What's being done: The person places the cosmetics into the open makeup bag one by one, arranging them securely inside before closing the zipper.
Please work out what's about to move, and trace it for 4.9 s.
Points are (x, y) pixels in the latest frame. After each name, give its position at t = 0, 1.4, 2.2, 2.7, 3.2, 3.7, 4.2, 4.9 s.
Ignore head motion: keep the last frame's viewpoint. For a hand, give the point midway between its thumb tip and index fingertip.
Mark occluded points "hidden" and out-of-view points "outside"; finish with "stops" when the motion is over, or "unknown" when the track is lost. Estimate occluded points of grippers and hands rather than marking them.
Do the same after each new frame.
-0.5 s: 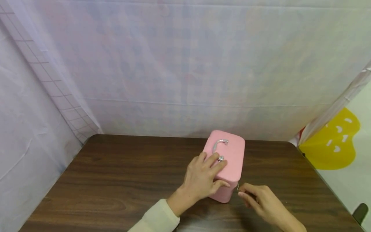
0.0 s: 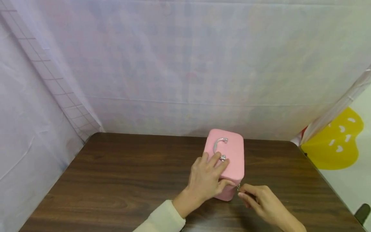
left hand: (235, 170) (219, 167) (222, 169) (227, 170) (232, 171) (237, 172) (239, 173) (213, 159)

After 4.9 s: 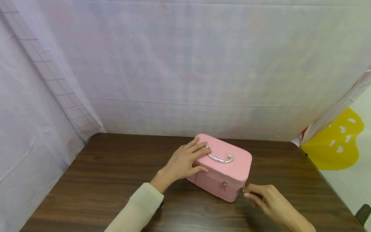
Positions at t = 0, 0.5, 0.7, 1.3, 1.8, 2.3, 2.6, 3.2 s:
right hand: (250, 195) (251, 194) (250, 193) (245, 191) (242, 190) (249, 190) (257, 177) unknown

